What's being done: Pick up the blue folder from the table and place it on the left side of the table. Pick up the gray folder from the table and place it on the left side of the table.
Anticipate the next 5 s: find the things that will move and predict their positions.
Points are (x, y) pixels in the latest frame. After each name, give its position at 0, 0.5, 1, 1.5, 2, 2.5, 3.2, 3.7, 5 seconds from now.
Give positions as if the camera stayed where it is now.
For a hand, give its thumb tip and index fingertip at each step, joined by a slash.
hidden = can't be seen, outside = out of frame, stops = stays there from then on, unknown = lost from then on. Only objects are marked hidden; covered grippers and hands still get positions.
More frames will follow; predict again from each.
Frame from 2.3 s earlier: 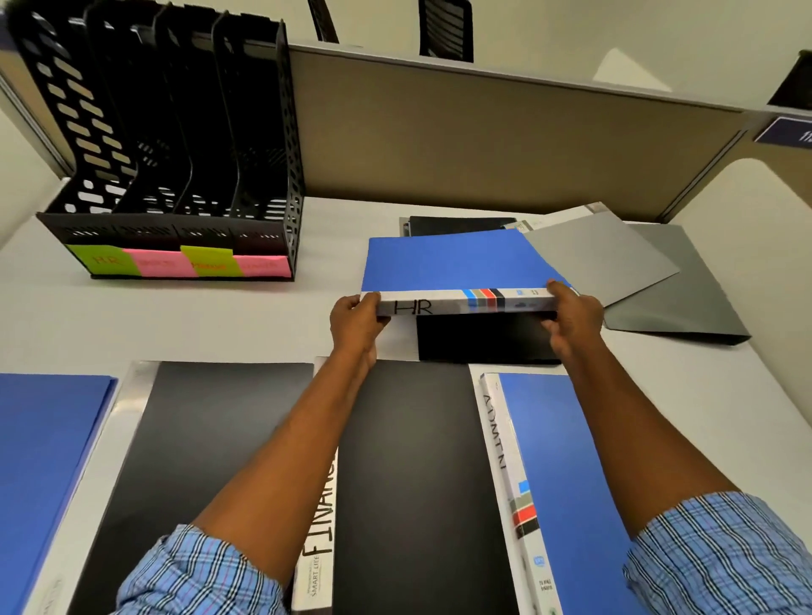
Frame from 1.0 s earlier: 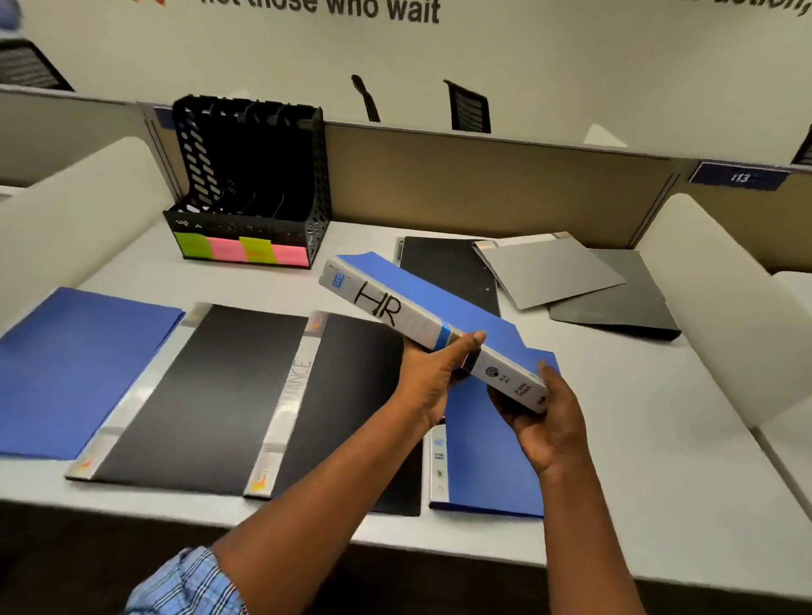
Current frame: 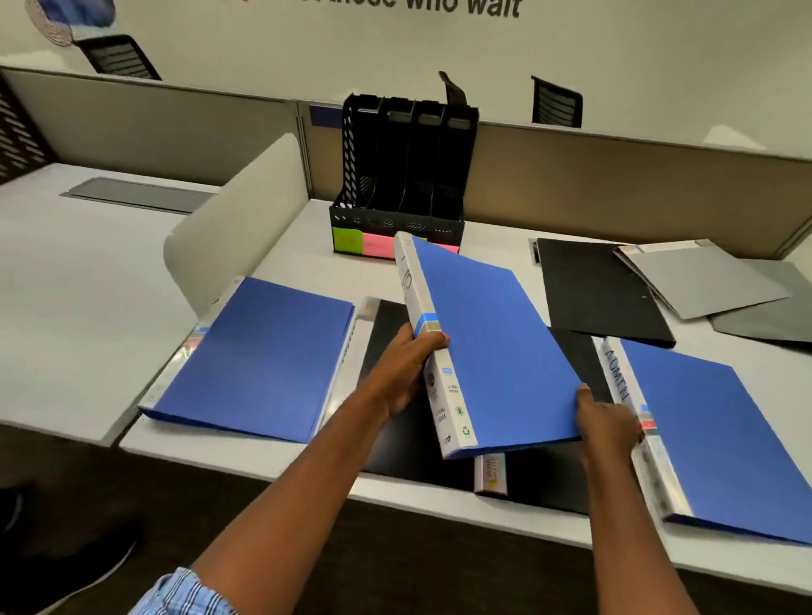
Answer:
blue folder labeled HR: (488, 345) (381, 357) (304, 359) (281, 370) (298, 372) (308, 372) (274, 336) stops
left hand: (443, 340)/(439, 326) (293, 323)/(301, 312) (220, 310)/(227, 302) (192, 318)/(203, 314) (193, 324)/(193, 331) (240, 335)/(231, 305) (368, 361)/(362, 339) (488, 403)/(470, 370) (608, 348)/(589, 324)
right hand: (578, 389)/(573, 418) (428, 417)/(434, 424) (344, 386)/(363, 394) (307, 382)/(326, 387) (282, 394)/(312, 390) (275, 400)/(297, 397) (350, 404)/(377, 374) (494, 419)/(521, 385) (703, 311)/(707, 321)

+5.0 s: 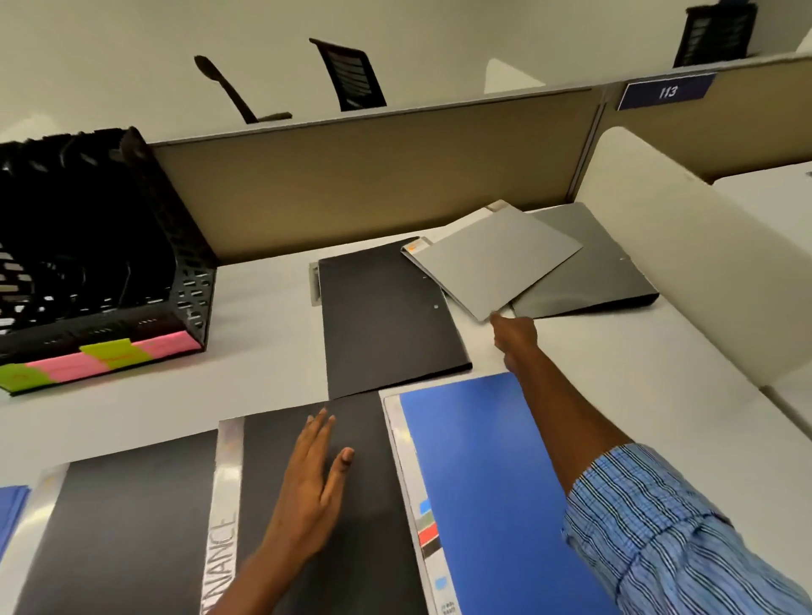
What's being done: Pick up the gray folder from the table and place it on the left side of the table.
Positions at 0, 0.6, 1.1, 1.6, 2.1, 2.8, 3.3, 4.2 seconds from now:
light gray folder labeled SPORTS: (495, 259) (499, 252) (495, 249) (449, 254) (429, 268) (421, 228) (487, 260) (543, 235)
left hand: (348, 456)/(334, 413) (382, 396)/(356, 362) (410, 379)/(379, 343) (372, 356)/(316, 309) (351, 328)/(343, 297) (334, 263)/(325, 252) (381, 252)/(379, 262) (485, 349)/(435, 284)
right hand: (490, 312)/(497, 322) (489, 289)/(498, 293) (499, 266)/(505, 257) (550, 236)/(556, 233) (581, 182)/(548, 196) (589, 325)/(583, 334) (660, 292)/(669, 259) (735, 178)/(754, 140)

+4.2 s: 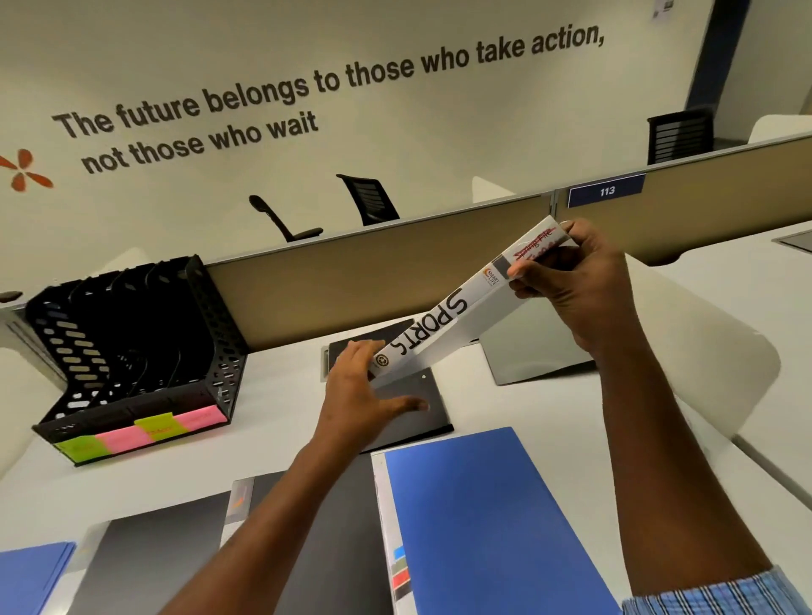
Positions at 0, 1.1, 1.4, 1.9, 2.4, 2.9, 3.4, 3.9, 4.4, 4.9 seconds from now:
light gray folder labeled SPORTS: (463, 308) (412, 338) (353, 378) (229, 507) (156, 585) outside outside outside outside outside
left hand: (421, 393)/(387, 348) (363, 405)/(351, 399) (277, 451)/(272, 442) (118, 580)/(117, 568) outside outside outside outside outside/(81, 605) (219, 524)/(224, 509)
right hand: (517, 266)/(536, 244) (463, 354)/(473, 361) (401, 387)/(417, 394) (278, 495)/(298, 498) (204, 575)/(211, 583) outside/(210, 595) outside outside outside/(174, 613) (283, 485)/(322, 460)

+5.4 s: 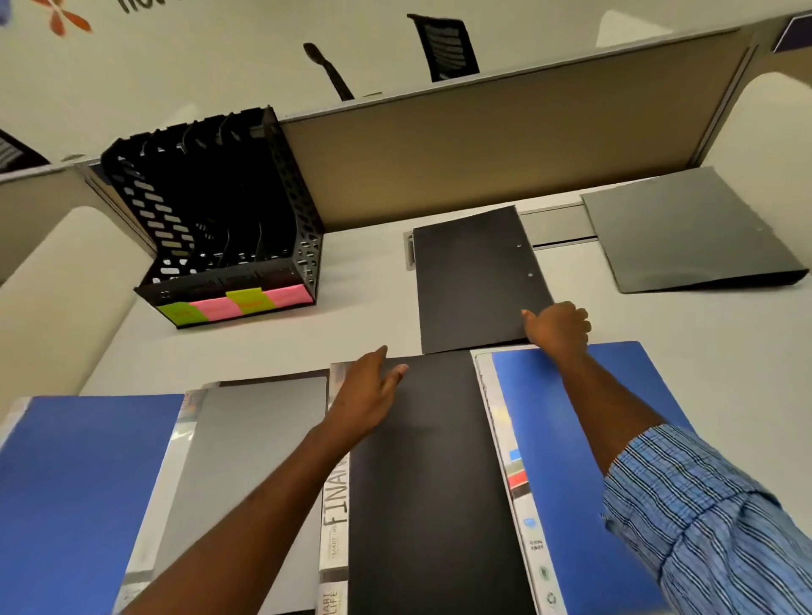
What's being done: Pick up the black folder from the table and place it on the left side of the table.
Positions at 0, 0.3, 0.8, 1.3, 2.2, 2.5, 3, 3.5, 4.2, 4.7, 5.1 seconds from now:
black folder labeled FINANCE: (480, 279) (479, 279) (476, 279) (476, 278) (483, 222) (466, 175) (457, 151) (402, 241) (386, 373) (395, 445) (397, 483)
left hand: (403, 364)/(386, 343) (420, 353)/(399, 332) (443, 356)/(419, 332) (439, 340)/(429, 319) (493, 242)/(465, 251) (541, 223)/(485, 217) (468, 230)/(460, 211) (384, 281)/(375, 256) (326, 413)/(323, 380) (335, 484)/(336, 451) (338, 513)/(338, 479)
right hand: (525, 312)/(563, 315) (522, 322)/(555, 319) (513, 309)/(553, 305) (509, 306)/(548, 307) (492, 269)/(518, 268) (487, 256)/(506, 243) (444, 289)/(480, 249) (471, 297)/(500, 288) (465, 398)/(490, 394) (455, 480)/(494, 475) (403, 539)/(450, 547)

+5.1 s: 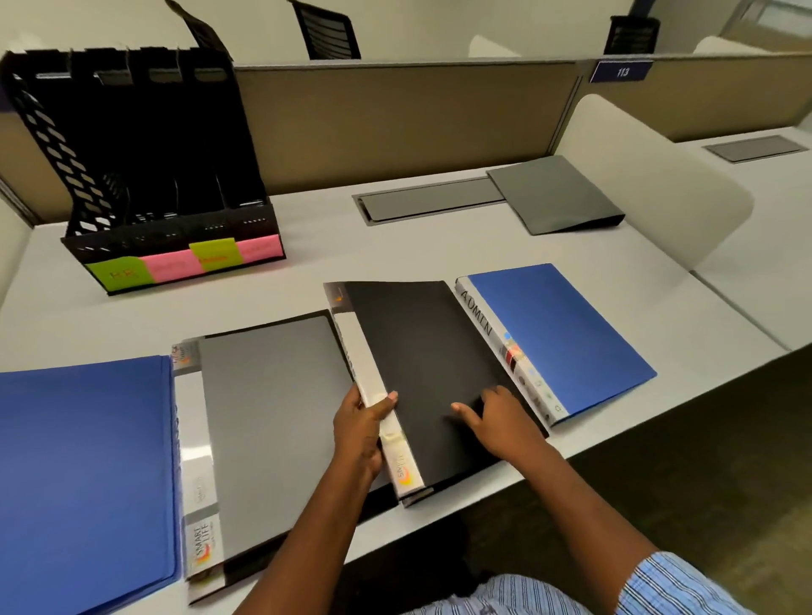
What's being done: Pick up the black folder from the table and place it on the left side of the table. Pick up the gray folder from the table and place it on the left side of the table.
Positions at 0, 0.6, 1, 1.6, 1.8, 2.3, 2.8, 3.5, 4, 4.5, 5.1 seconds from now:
black folder labeled FINANCE: (421, 380) (430, 380) (429, 375) (433, 374) (425, 358) stops
dark gray folder labeled ADMIN: (553, 195) (553, 195) (553, 195) (553, 195) (553, 195) (553, 195) (553, 195) (554, 195) (546, 197) (547, 198) (589, 170)
left hand: (396, 400)/(378, 383) (403, 402)/(372, 387) (417, 400)/(379, 394) (435, 411)/(390, 401) (451, 362)/(425, 353) (522, 275)/(516, 280) (568, 245)/(545, 241) (606, 221)/(583, 225) (595, 225)/(566, 226) (596, 216)/(570, 219) (640, 142)/(626, 156)
right hand: (453, 403)/(480, 406) (451, 434)/(471, 396) (491, 461)/(486, 413) (517, 467)/(499, 422) (520, 433)/(503, 400) (540, 318)/(531, 306) (573, 266)/(565, 257) (612, 216)/(623, 223) (614, 204)/(611, 210) (611, 198)/(602, 210) (648, 178)/(664, 178)

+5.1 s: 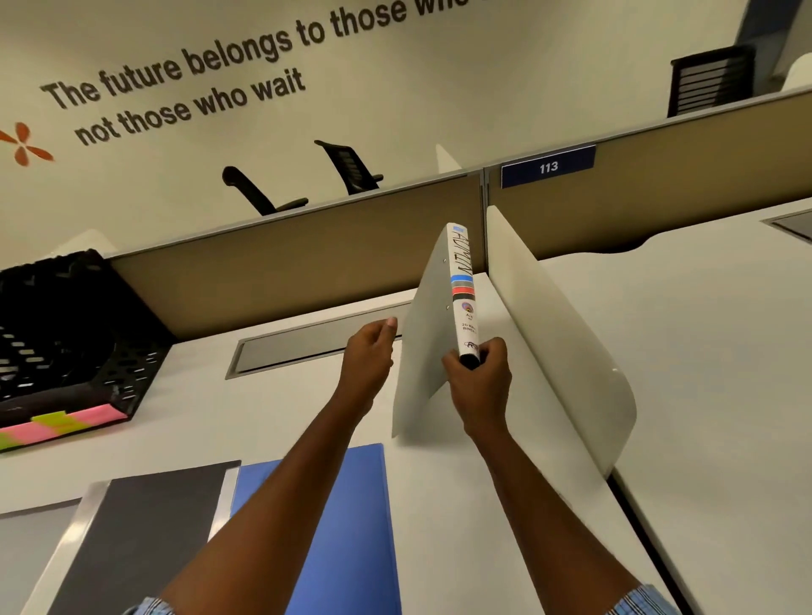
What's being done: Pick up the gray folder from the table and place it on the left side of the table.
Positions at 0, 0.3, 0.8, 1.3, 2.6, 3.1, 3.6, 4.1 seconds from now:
dark gray folder labeled ADMIN: (438, 317) (398, 326) (378, 354) (384, 383) (315, 548) (310, 572) (311, 562) (314, 551)
left hand: (393, 317)/(401, 327) (406, 310)/(405, 329) (383, 375)/(365, 361) (357, 413)/(345, 393) (218, 600)/(209, 573) (218, 614)/(206, 591) (218, 614)/(208, 590) outside/(205, 588)
right hand: (441, 354)/(471, 351) (393, 404)/(423, 383) (352, 473)/(384, 407) (414, 431)/(445, 422) (381, 552)/(392, 590) (365, 575)/(395, 557) (356, 587)/(384, 573) (350, 604)/(384, 574)

